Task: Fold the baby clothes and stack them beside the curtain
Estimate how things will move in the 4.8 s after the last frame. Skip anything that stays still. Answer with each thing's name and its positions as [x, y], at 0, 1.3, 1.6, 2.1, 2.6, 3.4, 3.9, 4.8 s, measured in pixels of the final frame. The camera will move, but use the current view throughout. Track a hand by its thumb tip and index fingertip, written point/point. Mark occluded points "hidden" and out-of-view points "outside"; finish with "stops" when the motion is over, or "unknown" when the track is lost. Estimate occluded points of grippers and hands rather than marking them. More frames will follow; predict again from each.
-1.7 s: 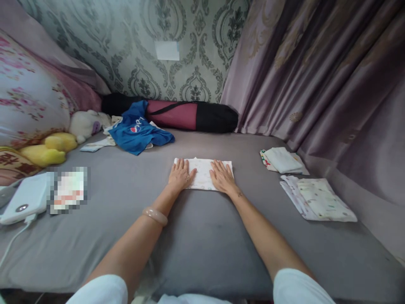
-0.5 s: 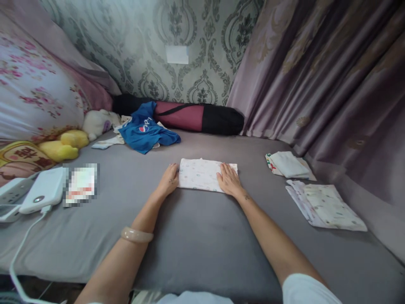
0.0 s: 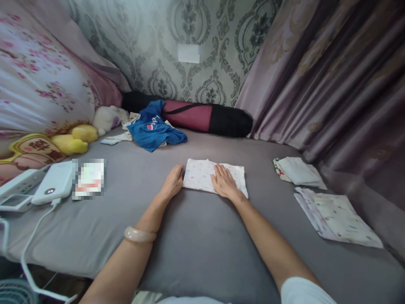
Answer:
small white patterned baby garment: [213, 177] [216, 177] [215, 177] [216, 178] [215, 178] [216, 176] [208, 176] [200, 173]
left hand: [181, 173]/[186, 167] [195, 178]/[195, 169] [197, 182]/[196, 172] [196, 180]/[197, 172] [213, 174]/[216, 168] [218, 174]/[217, 165] [201, 171]/[202, 165] [183, 170]/[187, 170]
right hand: [212, 175]/[215, 166] [207, 171]/[214, 161] [222, 171]/[229, 162] [249, 175]/[247, 174] [237, 179]/[239, 185] [231, 169]/[232, 163] [212, 163]/[214, 160] [190, 167]/[189, 165]

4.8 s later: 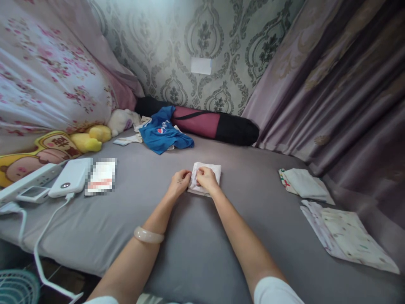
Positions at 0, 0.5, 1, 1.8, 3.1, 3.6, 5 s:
small white patterned baby garment: [206, 179] [206, 180] [205, 179] [205, 178] [209, 176] [225, 174] [219, 177]
left hand: [190, 174]/[193, 175] [197, 179]/[193, 174] [187, 173]/[188, 171] [189, 174]/[193, 167] [214, 189]/[211, 176] [221, 173]/[225, 167] [198, 169]/[203, 171]
right hand: [197, 172]/[196, 170] [203, 174]/[207, 165] [195, 176]/[199, 166] [203, 172]/[208, 163] [214, 174]/[215, 177] [252, 156]/[247, 158] [209, 170]/[212, 164]

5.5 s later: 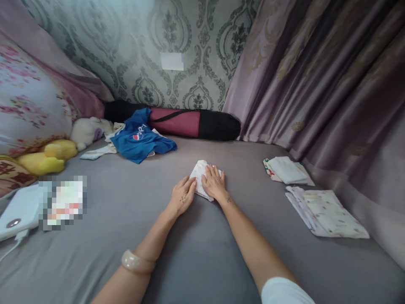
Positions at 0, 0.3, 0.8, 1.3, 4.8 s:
small white patterned baby garment: [204, 180] [204, 181] [208, 181] [210, 184] [321, 207]
left hand: [194, 184]/[195, 179] [194, 185]/[195, 180] [195, 187]/[195, 182] [198, 189]/[191, 179] [167, 222]/[167, 211]
right hand: [203, 177]/[206, 168] [210, 171]/[210, 164] [216, 182]/[213, 184] [209, 182]/[211, 181] [280, 186]/[275, 179]

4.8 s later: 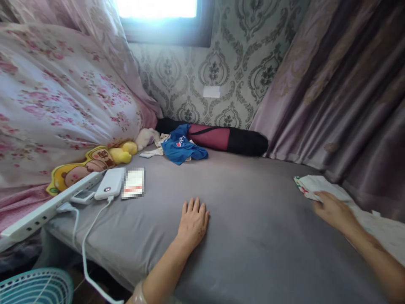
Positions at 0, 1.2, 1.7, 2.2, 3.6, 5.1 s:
blue Pepsi T-shirt: [181, 146] [182, 143] [198, 165] [214, 204] [228, 216] [263, 152]
left hand: [207, 212]/[205, 205] [206, 210]/[209, 206] [188, 185]/[184, 185] [194, 180]/[192, 176] [232, 180]/[230, 178] unknown
right hand: [317, 200]/[311, 193] [197, 151]/[197, 151] [213, 176]/[215, 187] [232, 243]/[221, 243] [254, 159]/[252, 160] [294, 124]/[296, 125]

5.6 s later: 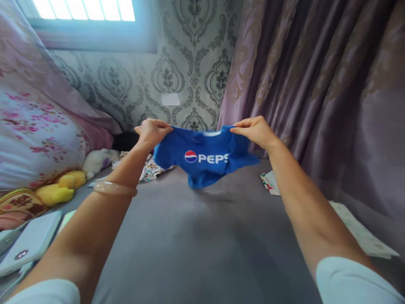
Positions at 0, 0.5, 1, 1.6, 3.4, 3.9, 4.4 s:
blue Pepsi T-shirt: [207, 158] [204, 153] [204, 164] [197, 220] [199, 226] [202, 222] [201, 222]
left hand: [172, 126]/[169, 127] [161, 117]/[162, 118] [125, 102]/[135, 100] [162, 155]/[163, 155] unknown
right hand: [230, 129]/[232, 128] [238, 117]/[237, 117] [277, 96]/[265, 99] [232, 148]/[231, 149] [240, 182]/[238, 185] unknown

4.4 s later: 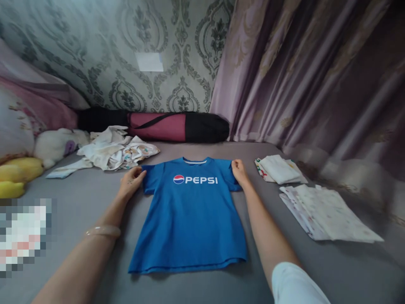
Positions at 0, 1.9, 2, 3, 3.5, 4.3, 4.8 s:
left hand: [146, 172]/[144, 171] [147, 173]/[146, 171] [146, 172]/[146, 170] [145, 223]/[141, 227] [156, 247]/[139, 257] [159, 237]/[158, 228] [191, 245]/[188, 222]
right hand: [233, 161]/[232, 162] [239, 167]/[240, 166] [224, 166]/[225, 159] [236, 247]/[236, 224] [254, 248]/[236, 230] [236, 225]/[224, 213] [224, 240]/[217, 219]

